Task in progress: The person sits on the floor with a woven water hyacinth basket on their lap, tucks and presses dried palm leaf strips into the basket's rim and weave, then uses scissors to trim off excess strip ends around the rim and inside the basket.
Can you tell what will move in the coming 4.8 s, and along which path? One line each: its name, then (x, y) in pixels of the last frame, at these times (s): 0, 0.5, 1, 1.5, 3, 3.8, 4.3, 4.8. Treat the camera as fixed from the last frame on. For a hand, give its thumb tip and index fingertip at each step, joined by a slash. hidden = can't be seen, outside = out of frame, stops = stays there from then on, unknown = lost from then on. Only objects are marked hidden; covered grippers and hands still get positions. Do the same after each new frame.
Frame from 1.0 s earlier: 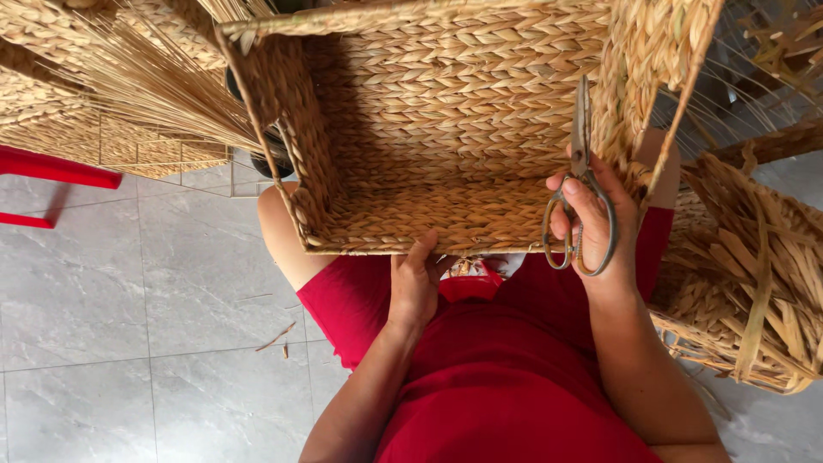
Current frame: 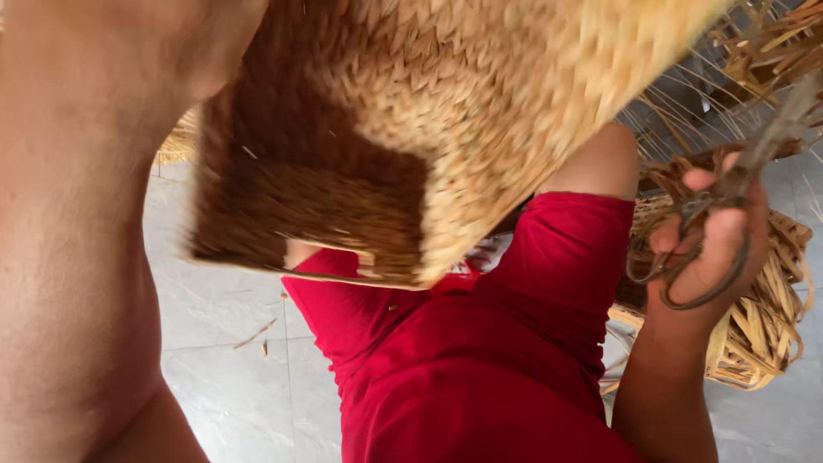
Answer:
rectangular woven water hyacinth basket: (418, 122) (457, 190) (419, 201) (409, 213) (390, 224) (385, 227) (392, 224) (413, 214)
metal scissors: (723, 199) (679, 280) (712, 296) (689, 278) hidden (420, 293) (414, 292) (405, 293)
right hand: (740, 222)/(732, 176) (686, 275)/(681, 199) (639, 293)/(685, 219) (635, 299)/(665, 238) unknown

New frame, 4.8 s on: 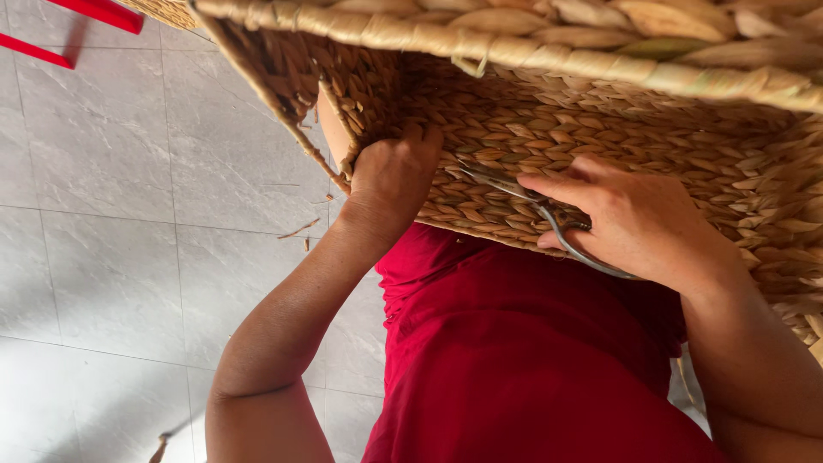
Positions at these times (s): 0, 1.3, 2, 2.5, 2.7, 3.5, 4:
rectangular woven water hyacinth basket: (553, 116) (536, 136) (554, 115) (566, 102) (569, 96) (578, 94) (569, 91)
metal scissors: (536, 201) (506, 199) (479, 196) (472, 201) (539, 228) outside outside
left hand: (418, 156)/(426, 141) (410, 156)/(417, 139) (406, 152)/(405, 155) (400, 148)/(399, 150) (422, 144)/(421, 141) (491, 215)/(543, 162) (479, 216)/(537, 158)
right hand: (541, 250)/(522, 178) (508, 236)/(490, 176) (489, 246)/(464, 180) (494, 243)/(463, 183) (546, 266)/(526, 200) (798, 319)/outside (797, 298)/outside

